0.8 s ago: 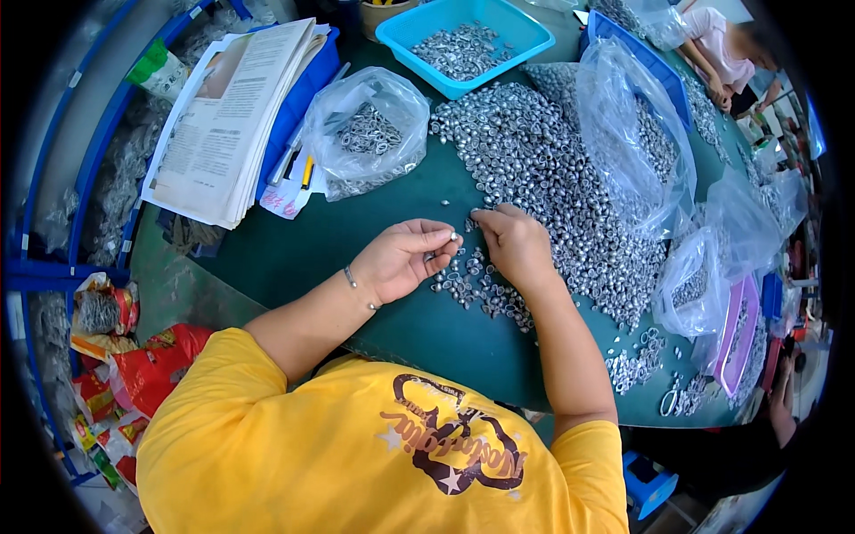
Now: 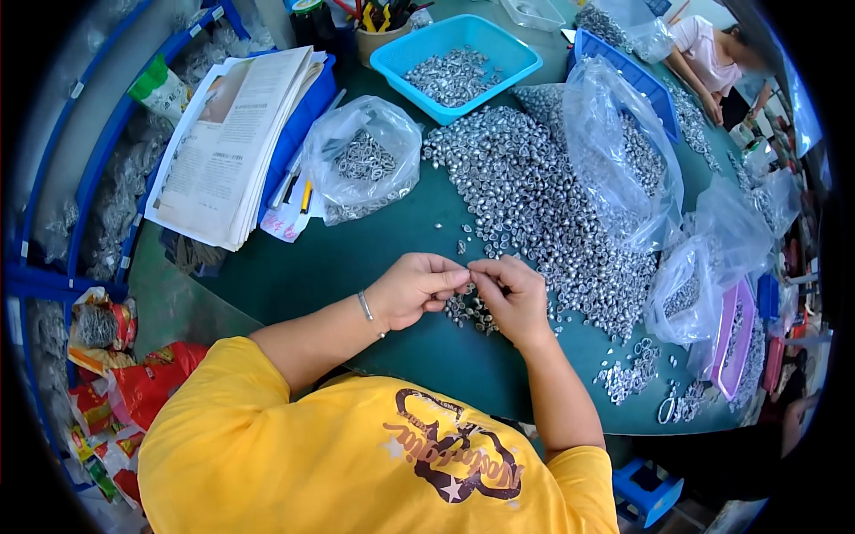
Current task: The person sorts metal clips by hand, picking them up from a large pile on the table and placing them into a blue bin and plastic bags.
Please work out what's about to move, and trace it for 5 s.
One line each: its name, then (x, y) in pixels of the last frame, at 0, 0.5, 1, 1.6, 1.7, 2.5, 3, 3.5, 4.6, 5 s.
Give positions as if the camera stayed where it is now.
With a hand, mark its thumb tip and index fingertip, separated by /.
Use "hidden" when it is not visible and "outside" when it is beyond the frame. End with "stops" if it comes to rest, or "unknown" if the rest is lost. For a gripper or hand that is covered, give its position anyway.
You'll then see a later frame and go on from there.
small silver metal clip: (469, 274) (475, 283) (488, 294) (477, 299) hidden hidden hidden hidden hidden hidden
handful of silver metal clips: hidden hidden (444, 284) (442, 289) (440, 289) (429, 283) (421, 279) (461, 334) (484, 322) (493, 317)
small silver metal clip: hidden hidden hidden hidden hidden hidden hidden (554, 400) (512, 334) hidden
left hand: (462, 272)/(468, 279) (465, 283)/(472, 288) (468, 292)/(473, 289) (463, 300)/(474, 294) (447, 278)/(455, 279) (444, 283)/(444, 273) (443, 288)/(442, 282) (475, 355)/(484, 344) (500, 331)/(506, 325) (507, 334)/(508, 328)
right hand: (477, 275)/(476, 266) (481, 286)/(478, 279) (488, 296)/(478, 295) (481, 294)/(474, 296) (482, 278)/(478, 276) (500, 278)/(492, 281) (542, 394)/(548, 393) (549, 408)/(563, 404) (510, 341)/(521, 340) (527, 344)/(537, 346)

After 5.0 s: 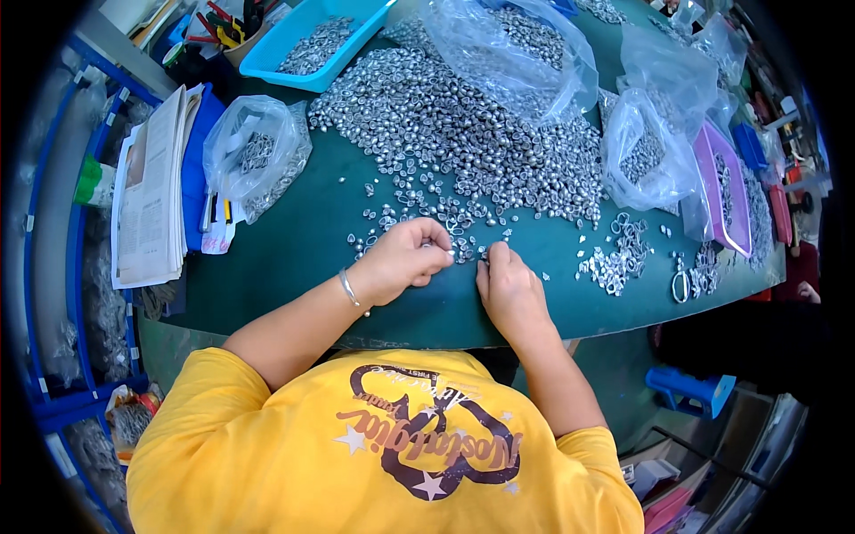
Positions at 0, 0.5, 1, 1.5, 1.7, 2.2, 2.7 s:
handful of silver metal clips: (426, 246) (426, 265) (432, 274) (417, 261) (413, 247) hidden hidden
handful of silver metal clips: hidden hidden (517, 271) (505, 268) (523, 269) (513, 247) hidden
left hand: (449, 257)/(448, 251) (442, 246)/(447, 245) (440, 251)/(451, 248) (424, 237)/(438, 233) (417, 229)/(429, 226) (456, 259)/(451, 253) (455, 246)/(458, 242)
right hand: (484, 263)/(495, 261) (494, 256)/(503, 245) (494, 257)/(500, 252) (484, 256)/(482, 260) (509, 248)/(504, 246) (490, 240)/(488, 240) (500, 230)/(501, 223)

